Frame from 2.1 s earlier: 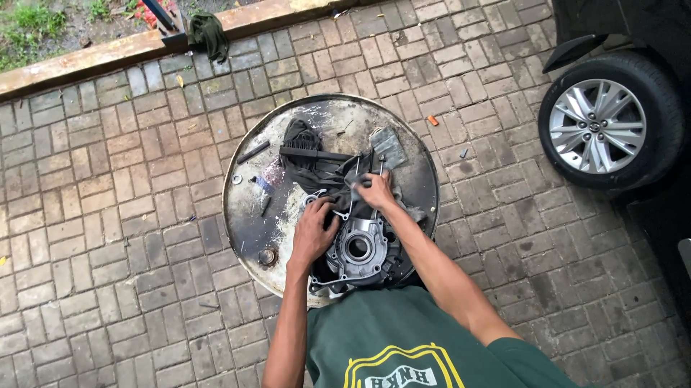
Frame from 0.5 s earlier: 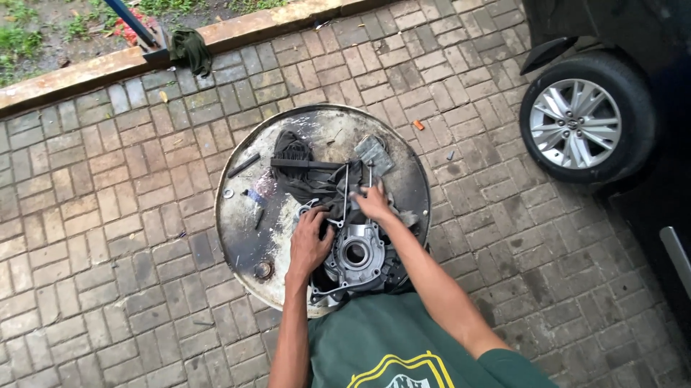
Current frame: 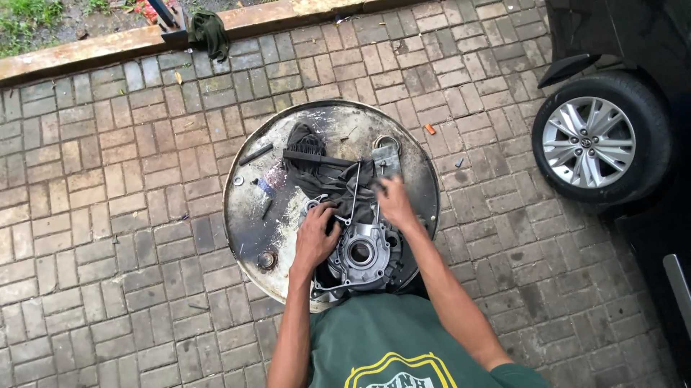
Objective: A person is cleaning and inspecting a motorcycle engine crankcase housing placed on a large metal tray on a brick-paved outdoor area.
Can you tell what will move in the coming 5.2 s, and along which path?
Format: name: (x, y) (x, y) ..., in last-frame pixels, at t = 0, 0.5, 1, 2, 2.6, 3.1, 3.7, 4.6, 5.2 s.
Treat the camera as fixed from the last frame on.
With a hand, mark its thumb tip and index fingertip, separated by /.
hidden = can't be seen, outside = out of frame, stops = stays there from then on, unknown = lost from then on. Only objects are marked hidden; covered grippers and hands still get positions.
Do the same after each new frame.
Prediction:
small grey sandpaper piece: (379, 186) (363, 180) (359, 185) (354, 186) (360, 180) (360, 169) (361, 173) (361, 174) (366, 176)
right hand: (372, 186)/(371, 181) (355, 191)/(360, 177) (351, 203)/(357, 185) (346, 201)/(354, 174) (342, 195)/(360, 156) (350, 171)/(358, 153) (350, 178)/(357, 158) (351, 179)/(352, 161) (346, 185)/(363, 150)

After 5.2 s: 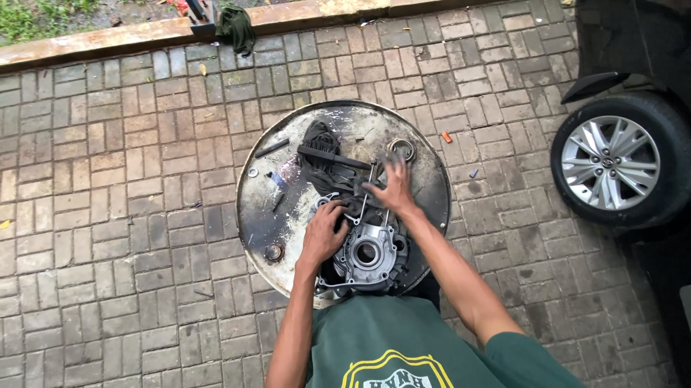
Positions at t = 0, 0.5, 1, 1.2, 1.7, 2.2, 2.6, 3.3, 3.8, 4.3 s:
small grey sandpaper piece: (378, 178) (377, 166) (383, 170) (388, 165) (386, 171) (370, 184) (372, 176) (376, 175) (376, 184) (375, 171)
right hand: (357, 185)/(377, 152) (365, 168)/(384, 138) (366, 179)/(382, 157) (373, 169)/(385, 156) (379, 175)/(384, 168) (368, 190)/(366, 182) (372, 186)/(369, 177) (376, 186)/(369, 169) (374, 195)/(373, 176) (377, 181)/(373, 172)

